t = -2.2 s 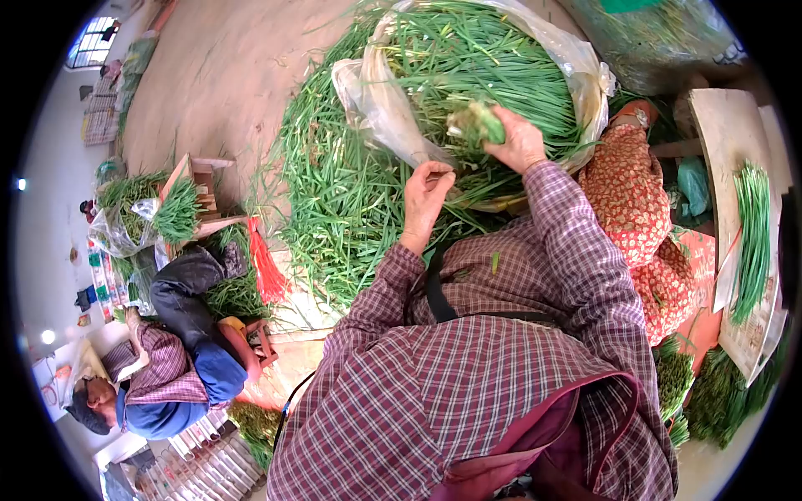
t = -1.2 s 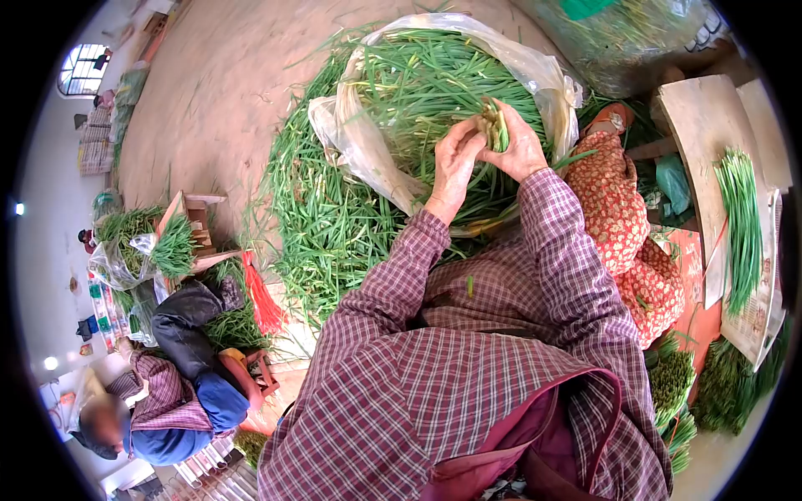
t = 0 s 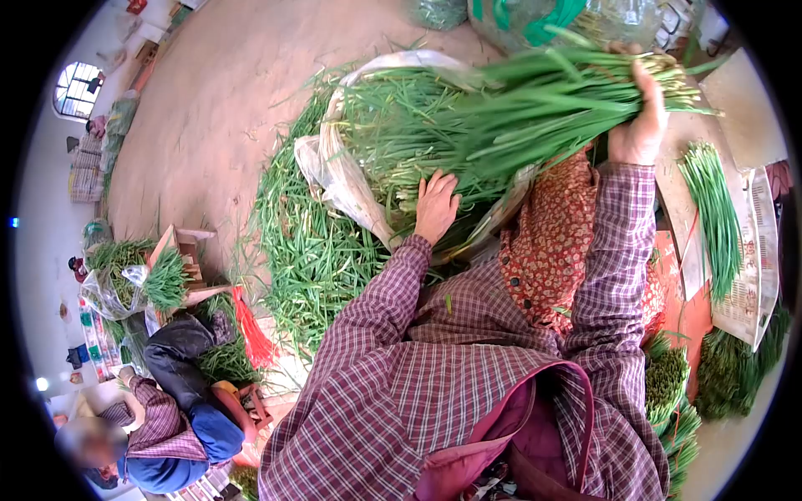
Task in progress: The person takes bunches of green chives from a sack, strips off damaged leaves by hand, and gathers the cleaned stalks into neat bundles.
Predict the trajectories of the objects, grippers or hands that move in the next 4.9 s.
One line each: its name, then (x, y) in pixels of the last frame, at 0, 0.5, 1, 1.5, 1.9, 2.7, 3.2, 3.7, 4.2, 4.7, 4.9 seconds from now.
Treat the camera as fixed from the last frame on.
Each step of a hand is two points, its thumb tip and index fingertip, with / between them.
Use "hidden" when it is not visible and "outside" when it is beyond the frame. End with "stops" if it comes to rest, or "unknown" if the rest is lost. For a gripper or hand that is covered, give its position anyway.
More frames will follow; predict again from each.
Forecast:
large bunch of green chives: (564, 103) (386, 128) (296, 159) (345, 75) (379, 104) (170, 208) (150, 214) (178, 202) (187, 200) (207, 189) (208, 184)
left hand: (457, 197)/(454, 180) (388, 186)/(415, 132) (251, 163)/(259, 140) (403, 91)/(365, 69) (434, 139)/(402, 105) (81, 189)/(93, 194) (85, 247)/(87, 246) (108, 227)/(109, 227) (115, 218)/(120, 218) (129, 215)/(133, 214) (128, 213)/(136, 213)
right hand: (637, 71)/(629, 52) (542, 67)/(539, 55) (434, 121)/(412, 119) (417, 150)/(440, 78) (398, 166)/(405, 101) (322, 214)/(324, 173) (379, 301)/(375, 273) (265, 220)/(284, 202) (260, 184)/(266, 161) (361, 211)/(374, 172) (328, 245)/(351, 202)

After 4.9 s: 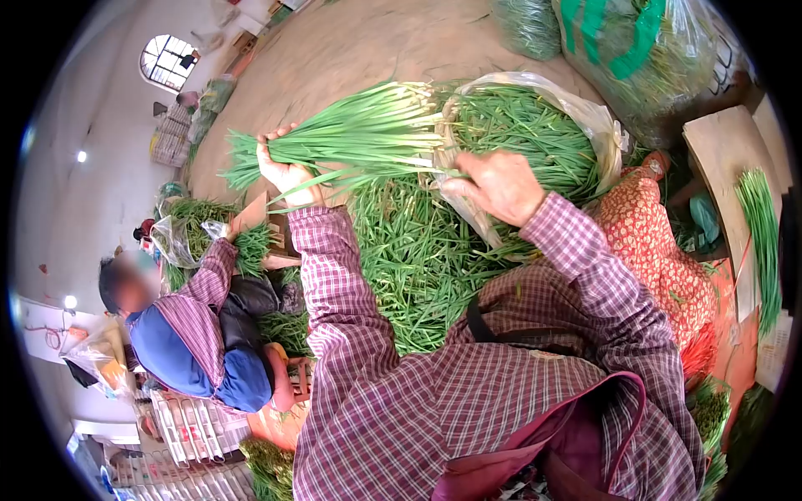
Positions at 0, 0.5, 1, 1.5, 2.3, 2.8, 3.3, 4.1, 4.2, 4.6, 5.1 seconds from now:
large bunch of green chives: (341, 135) (343, 145) (345, 150) (344, 162) (341, 167) (338, 174) (334, 173) (319, 180) (319, 178) (322, 180) (331, 175)
left hand: (257, 138)/(266, 139) (253, 143)/(263, 148) (257, 144)/(267, 148) (255, 150)/(264, 152) (258, 168)/(270, 164) (252, 173)/(261, 169) (258, 171)/(267, 166) (230, 185)/(238, 180) (231, 184)/(239, 178) (232, 186)/(241, 179) (241, 167)/(248, 166)
right hand: (448, 190)/(470, 165) (481, 163)/(493, 151) (459, 171)/(474, 170) (485, 153)/(487, 128) (452, 161)/(450, 155) (504, 160)/(508, 160) (441, 174)/(451, 166) (525, 193)/(531, 189) (498, 176)/(506, 171) (468, 163)/(478, 162) (452, 185)/(460, 195)

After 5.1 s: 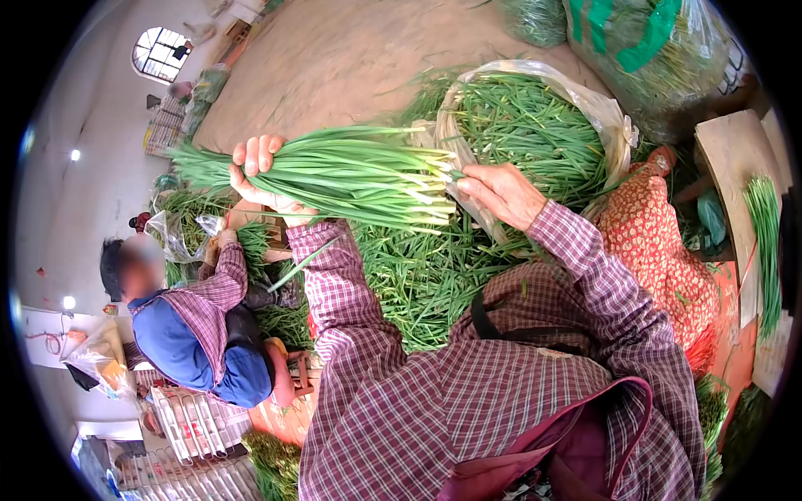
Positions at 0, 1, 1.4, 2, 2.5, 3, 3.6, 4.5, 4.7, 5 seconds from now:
large bunch of green chives: (328, 173) (510, 207) (524, 173) (458, 158) (451, 165) (413, 181) (387, 192) (394, 197) (396, 198) (400, 194)
left hand: (230, 168)/(238, 166) (543, 284)/(558, 281) (477, 207)/(411, 118) (481, 212)/(481, 194) (485, 219)/(472, 197) (447, 220)/(441, 209) (417, 226)/(418, 217) (418, 245)/(427, 230) (420, 248)/(429, 231) (424, 251)/(431, 232)
right hand: (461, 184)/(468, 193) (530, 161)/(480, 173) (538, 137)/(492, 145) (482, 183)/(485, 165) (493, 112)/(499, 102) (505, 75)/(507, 71) (500, 143)/(504, 138) (467, 99)/(463, 95) (448, 93)/(444, 95) (440, 96)/(436, 96)

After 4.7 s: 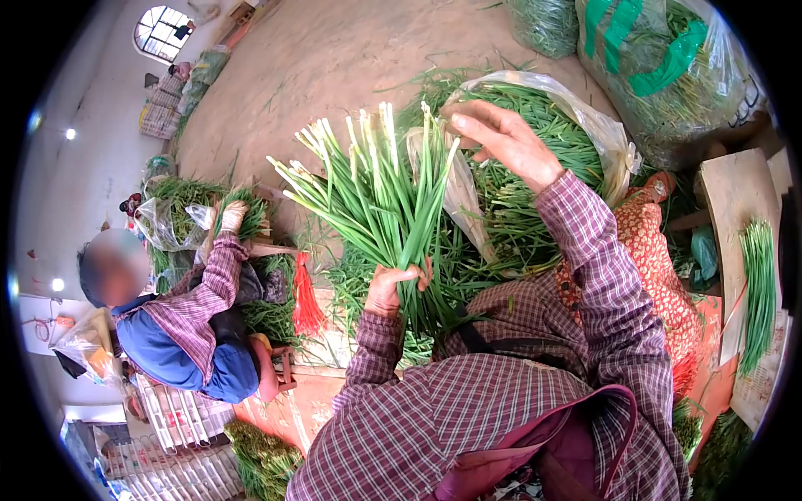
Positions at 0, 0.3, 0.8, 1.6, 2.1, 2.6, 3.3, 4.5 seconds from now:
large bunch of green chives: (391, 215) (395, 212) (391, 219) (391, 221) (393, 216) (398, 221) (402, 220) (367, 221)
small bunch of green chives: hidden hidden hidden (568, 108) (464, 213) (488, 156) (503, 148) (600, 124)
left hand: (413, 271)/(422, 251) (417, 273)/(424, 251) (412, 275)/(419, 252) (413, 274)/(423, 254) (432, 278)/(443, 255) (436, 277)/(440, 242) (427, 271)/(433, 258) (402, 267)/(402, 250)
right hand: (457, 121)/(451, 117) (448, 122)/(443, 118) (495, 134)/(486, 119) (565, 85)/(564, 75) (490, 115)/(470, 126) (455, 154)/(465, 128) (484, 124)/(485, 115) (570, 74)/(571, 67)

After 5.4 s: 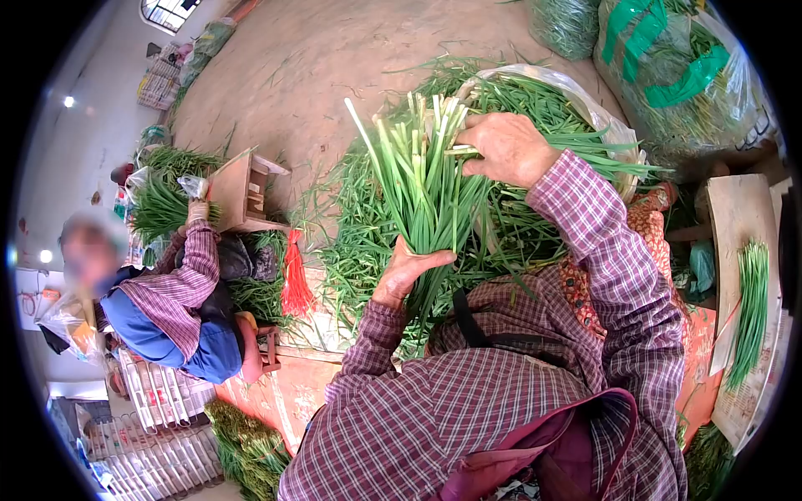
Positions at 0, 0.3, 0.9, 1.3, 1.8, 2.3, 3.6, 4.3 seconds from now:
large bunch of green chives: (424, 200) (425, 200) (400, 203) (411, 191) (419, 195) (413, 197) (431, 201) (418, 210)
small bunch of green chives: (551, 158) (537, 163) (598, 94) (486, 172) (531, 201) (512, 178) (553, 166) (567, 131)
left hand: (453, 260)/(443, 222) (453, 256)/(440, 222) (428, 252)/(418, 225) (444, 240)/(433, 215) (446, 245)/(439, 224) (442, 241)/(435, 221) (451, 254)/(442, 223) (429, 264)/(432, 244)
right hand: (470, 167)/(465, 147) (475, 154)/(466, 139) (583, 71)/(587, 65) (448, 166)/(475, 158) (516, 97)/(505, 117) (483, 156)/(486, 135) (484, 151)/(492, 143) (536, 107)/(539, 105)

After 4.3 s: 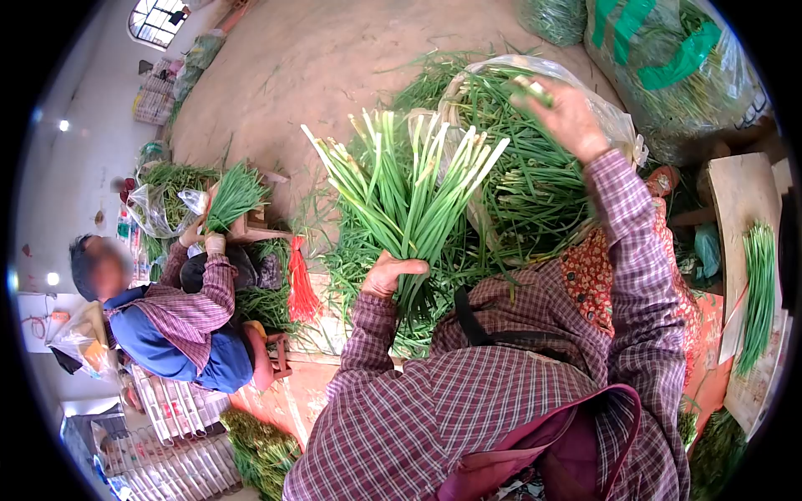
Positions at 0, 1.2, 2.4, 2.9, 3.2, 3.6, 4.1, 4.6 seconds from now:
large bunch of green chives: (409, 210) (390, 201) (424, 198) (408, 203) (389, 208) (406, 197) (401, 197) (395, 193)
small bunch of green chives: (551, 119) (620, 122) (514, 204) (481, 220) (532, 198) (448, 157) (513, 133) (498, 204)
left hand: (422, 264)/(425, 243) (414, 246)/(416, 235) (459, 254)/(460, 234) (454, 253)/(462, 225) (437, 231)/(445, 214) (455, 239)/(461, 224) (430, 228)/(439, 227) (431, 230)/(433, 224)
right hand: (517, 97)/(521, 95) (593, 60)/(592, 52) (461, 129)/(455, 126) (487, 122)/(475, 127) (541, 94)/(542, 90) (414, 152)/(406, 126) (483, 90)/(498, 75) (464, 132)/(465, 135)

